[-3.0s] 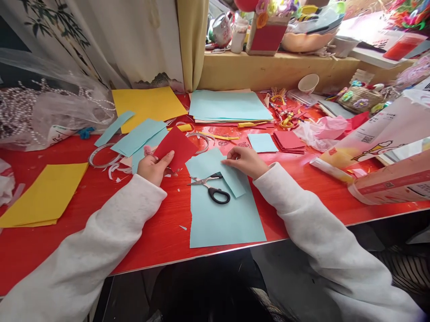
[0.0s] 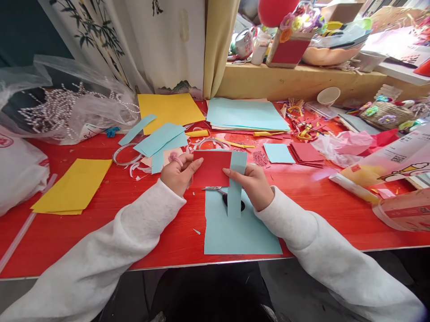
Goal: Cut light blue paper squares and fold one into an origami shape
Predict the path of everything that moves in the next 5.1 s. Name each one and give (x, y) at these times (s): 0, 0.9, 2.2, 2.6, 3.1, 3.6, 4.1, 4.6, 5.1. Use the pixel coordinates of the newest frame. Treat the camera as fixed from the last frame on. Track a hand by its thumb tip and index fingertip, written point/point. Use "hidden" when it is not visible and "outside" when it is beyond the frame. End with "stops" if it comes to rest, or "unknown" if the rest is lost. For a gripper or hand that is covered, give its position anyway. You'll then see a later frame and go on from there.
red paper square: (212, 168) (210, 167) (179, 142) (178, 142) (175, 140) (177, 142) (183, 144) (185, 147) (191, 151)
black-handled scissors: (222, 194) (222, 194) (222, 194) (224, 193) (231, 204) (245, 174) (231, 181) stops
small light blue paper square: (237, 165) (236, 164) (206, 135) (204, 134) (202, 132) (204, 133) (209, 135) (211, 136) (216, 140)
left hand: (205, 159)/(197, 164) (202, 158)/(194, 166) (190, 148)/(188, 163) (189, 148)/(185, 162) (187, 145)/(181, 163) (189, 147)/(177, 164) (196, 150)/(186, 167) (198, 153)/(191, 166) (202, 157)/(197, 170)
right hand: (227, 170)/(225, 174) (227, 169)/(224, 171) (228, 201)/(231, 187) (230, 199)/(228, 188) (239, 206)/(220, 187) (255, 190)/(228, 168) (227, 187)/(217, 182) (226, 185)/(215, 178) (225, 183)/(214, 180)

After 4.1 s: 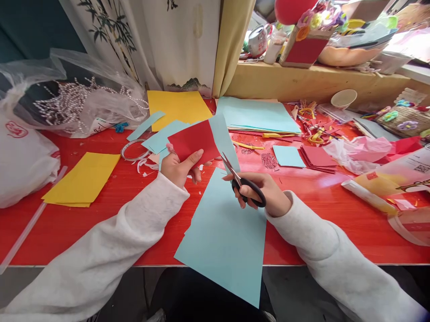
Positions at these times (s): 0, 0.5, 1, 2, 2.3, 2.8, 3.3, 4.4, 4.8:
red paper square: (193, 143) (196, 146) (201, 150) (201, 151) (203, 153) (205, 154) (208, 155) (213, 160) (215, 161)
small light blue paper square: (220, 134) (222, 136) (227, 140) (226, 141) (228, 142) (229, 145) (232, 146) (235, 149) (236, 149)
left hand: (206, 150)/(195, 166) (208, 153)/(200, 165) (212, 157)/(206, 169) (211, 157)/(205, 175) (213, 159)/(206, 177) (214, 161)/(208, 181) (217, 162)/(211, 183) (222, 167)/(216, 188) (224, 168)/(215, 189)
right hand: (237, 189)/(225, 183) (236, 187)/(223, 178) (235, 185)/(222, 181) (228, 187)/(224, 181) (228, 186)/(227, 185) (228, 186)/(227, 182) (231, 182)/(227, 181) (234, 180)/(231, 182) (235, 180)/(233, 184)

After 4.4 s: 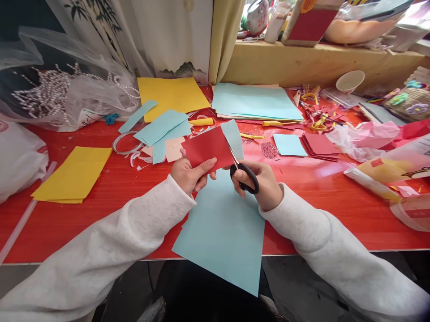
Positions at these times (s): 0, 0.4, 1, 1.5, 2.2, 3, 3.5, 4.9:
red paper square: (208, 149) (210, 150) (211, 152) (213, 153) (218, 159) (229, 173) (226, 161) (200, 145)
black-handled scissors: (240, 168) (241, 167) (242, 167) (244, 165) (248, 159) (265, 151) (266, 153) (239, 173)
narrow light blue paper strip: hidden hidden hidden hidden (244, 135) (243, 151) stops
left hand: (219, 157)/(212, 179) (220, 158)/(211, 181) (221, 160)/(213, 182) (222, 162)/(213, 184) (227, 166)/(218, 184) (230, 179)/(221, 187) (220, 158)/(212, 162) (211, 150)/(209, 160)
right hand: (231, 170)/(228, 173) (232, 170)/(230, 174) (234, 169)/(235, 176) (236, 168)/(236, 177) (239, 163)/(242, 170) (243, 162)/(250, 150) (241, 161)/(251, 153) (237, 178)/(228, 180)

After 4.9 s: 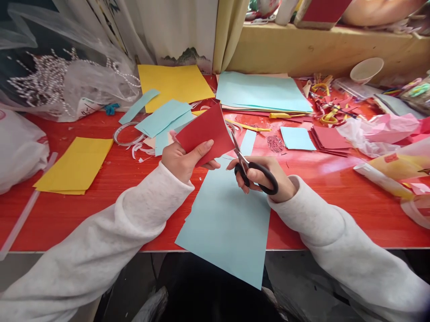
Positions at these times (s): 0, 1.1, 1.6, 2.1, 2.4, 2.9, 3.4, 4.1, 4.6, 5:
red paper square: (205, 136) (209, 143) (208, 139) (270, 166) (318, 139) (228, 186) (248, 188) (346, 231) (340, 225) (341, 226)
black-handled scissors: (245, 165) (246, 165) (281, 145) (330, 188) stops
small light blue paper square: hidden hidden hidden hidden (342, 144) (299, 132) (307, 139) stops
narrow light blue paper strip: (248, 143) (248, 143) (248, 143) (248, 143) (248, 143) (248, 143) (248, 143) (252, 151) (156, 122) hidden
left hand: (216, 141)/(214, 152) (219, 145)/(220, 157) (221, 144)/(217, 149) (278, 164)/(262, 165) (311, 139)/(279, 149) (233, 193)/(210, 201) (259, 191)/(236, 202) (247, 172)/(245, 177) (140, 126)/(148, 125) (209, 158)/(215, 159)
right hand: (244, 171)/(233, 173) (234, 170)/(235, 172) (264, 156)/(270, 148) (315, 194)/(294, 176) (351, 154)/(337, 170) (309, 138)/(314, 141) (295, 175)/(278, 167) (355, 240)/(350, 235) (352, 234)/(345, 233) (352, 233)/(346, 234)

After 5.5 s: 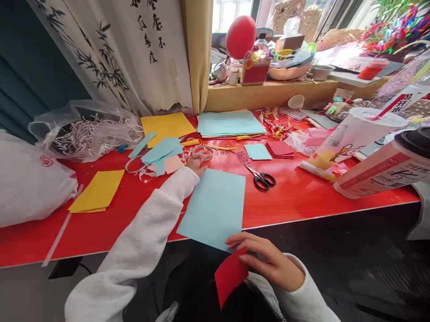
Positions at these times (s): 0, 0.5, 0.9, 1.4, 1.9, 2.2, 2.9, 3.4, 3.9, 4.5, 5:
red paper square: (231, 276) (244, 230) (232, 199) (238, 190) (228, 190) stops
large light blue paper sheet: (216, 207) (218, 208) (213, 180) (202, 161) (208, 151) (204, 150) (198, 167) (199, 165) (199, 167) (200, 167) (208, 185)
left hand: (208, 170)/(212, 159) (211, 180)/(208, 174) (196, 151)/(196, 142) (187, 156)/(183, 148) (188, 158)/(190, 146) (201, 171)/(195, 142) (189, 152)/(186, 149) (190, 153)/(185, 150) (188, 152)/(184, 150) (186, 151)/(184, 152) unknown
right hand: (243, 258)/(237, 262) (258, 223)/(258, 226) (241, 190)/(244, 194) (246, 184)/(250, 189) (226, 144)/(217, 140) (211, 140)/(209, 141) (204, 151)/(203, 155) (207, 150)/(204, 152) (207, 148)/(205, 155) (207, 148)/(209, 157) (207, 152)/(207, 150)

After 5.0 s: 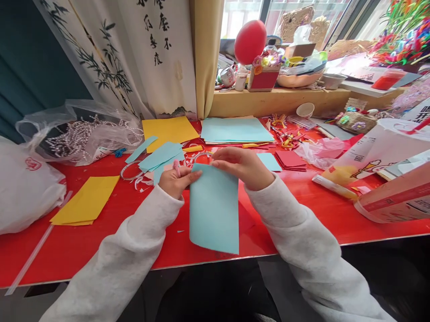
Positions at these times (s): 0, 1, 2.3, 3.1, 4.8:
large light blue paper sheet: (214, 207) (226, 185) (222, 194) (206, 226) (225, 192)
right hand: (213, 163)/(213, 160) (233, 145)/(235, 151) (228, 151)/(233, 156) (207, 169)/(213, 175) (237, 143)/(240, 153)

